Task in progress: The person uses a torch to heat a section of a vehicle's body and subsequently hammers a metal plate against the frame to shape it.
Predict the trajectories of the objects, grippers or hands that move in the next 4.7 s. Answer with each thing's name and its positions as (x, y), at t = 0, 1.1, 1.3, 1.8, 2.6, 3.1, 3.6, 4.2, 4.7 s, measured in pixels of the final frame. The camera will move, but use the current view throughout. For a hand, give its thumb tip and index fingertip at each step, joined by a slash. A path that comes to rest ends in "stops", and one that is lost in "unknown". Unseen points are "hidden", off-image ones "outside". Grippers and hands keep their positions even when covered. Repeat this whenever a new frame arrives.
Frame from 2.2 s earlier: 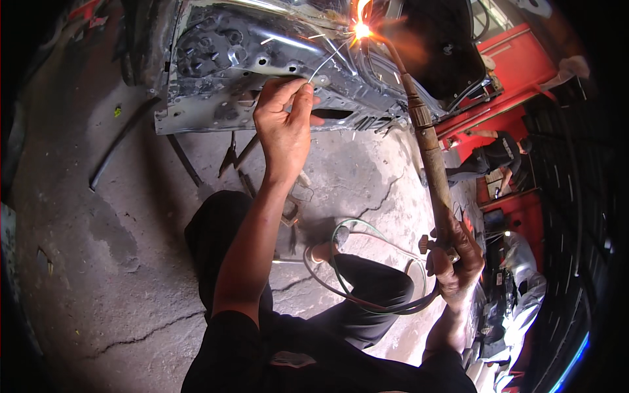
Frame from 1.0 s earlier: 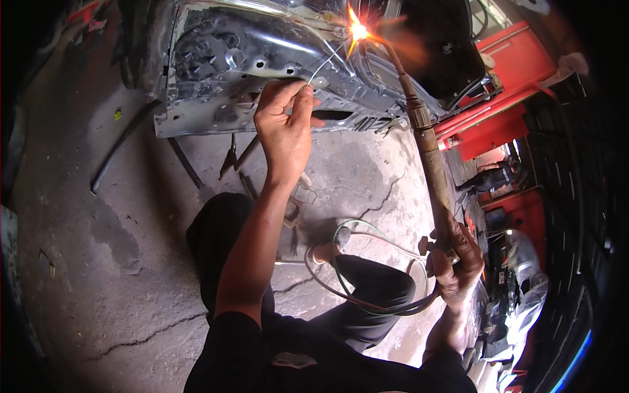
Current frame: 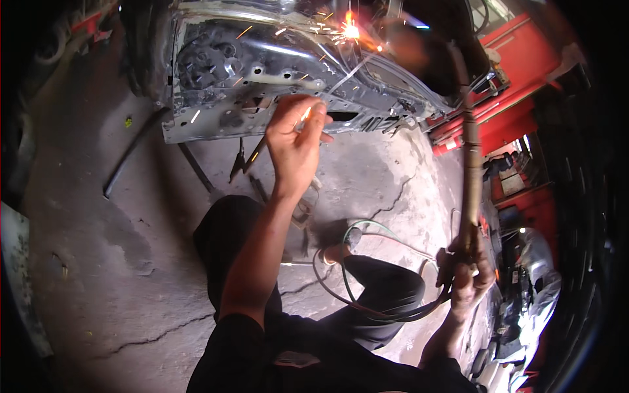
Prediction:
brass gas welding torch with hoses: (472, 152) (446, 239) (425, 223) (369, 216) (337, 214) (353, 224) stops
thin welding filler rod: (346, 78) (322, 193) (305, 193) (271, 195) (248, 181) hidden hidden hidden hidden
long flat metal file: (259, 190) (259, 190) (259, 190) (259, 190) (258, 189) (313, 212) (345, 116) (331, 11) (361, 95)
left hand: (322, 106)/(325, 98) (320, 193)/(319, 194) (294, 196)/(291, 197) (264, 199)/(262, 199) (265, 204)/(258, 199) (322, 238)/(319, 235) (304, 228)/(301, 228) (309, 241)/(305, 238) (302, 240)/(301, 236)
right hand: (464, 265)/(472, 223) (441, 257)/(447, 245) (431, 233)/(429, 223) (379, 227)/(370, 222) (337, 225)/(337, 223) (310, 219)/(306, 222) (352, 159)/(374, 133) (343, 72)/(359, 25) (368, 137)/(385, 108)

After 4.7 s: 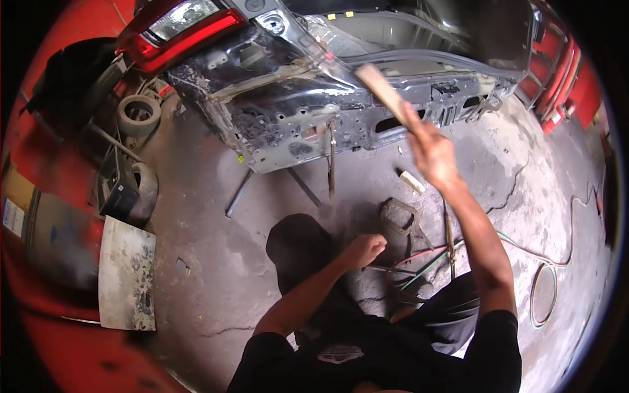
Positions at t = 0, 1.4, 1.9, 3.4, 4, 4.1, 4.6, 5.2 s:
long flat metal file: (387, 97) (331, 43) (350, 67) (402, 216) (394, 202) stops
ball-peen hammer: (385, 269) (385, 269) (385, 269) (385, 269) (379, 272) (378, 273) (374, 275) (377, 263)
small rectangular metal plate with a hole: hidden hidden hidden hidden hidden hidden (385, 229) (311, 192)
left hand: (383, 244)/(385, 241) (354, 239)/(354, 234) (291, 217)/(289, 211) (364, 263)/(362, 263) (383, 268)/(382, 265) (379, 266)/(378, 263) (386, 228)/(379, 221) (312, 183)/(313, 172)
right hand: (411, 135)/(406, 102) (381, 47)/(367, 40) (404, 62)/(390, 64) (410, 228)/(412, 215) (387, 284)/(388, 279) (381, 284)/(381, 279) (381, 280)/(379, 277) (377, 266)/(380, 261)

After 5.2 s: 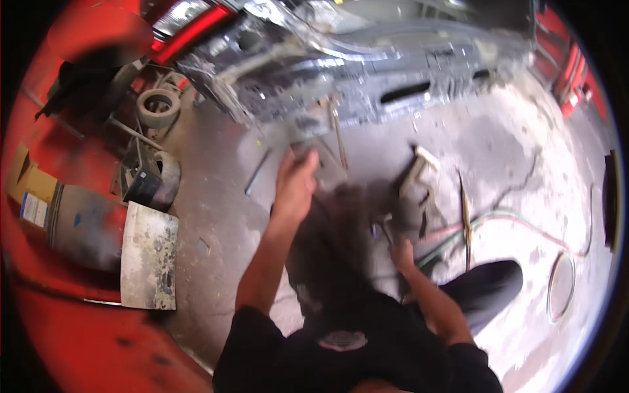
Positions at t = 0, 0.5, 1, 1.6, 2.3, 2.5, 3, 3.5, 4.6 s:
ball-peen hammer: (389, 237) (389, 197) (386, 164) (382, 80) (341, 46) (340, 44) (330, 49) (336, 48) (355, 84)
small rectangular metal plate with a hole: (308, 157) (286, 30) (323, 4) (308, 18) (318, 20) (319, 15) (319, 16) (324, 14) (323, 11)
left hand: (307, 148)/(309, 139) (292, 9)/outside outside (318, 14)/(322, 14) (333, 13)/(328, 16) (332, 15)/(329, 16) (330, 12)/(328, 14) (333, 9)/(332, 9) outside
right hand: (391, 240)/(394, 235) (395, 221)/(396, 213) (384, 191)/(383, 179) (384, 121)/(380, 90) (354, 74)/(347, 42) (358, 75)/(349, 44) (351, 74)/(343, 41) (359, 74)/(350, 43) (378, 105)/(380, 85)

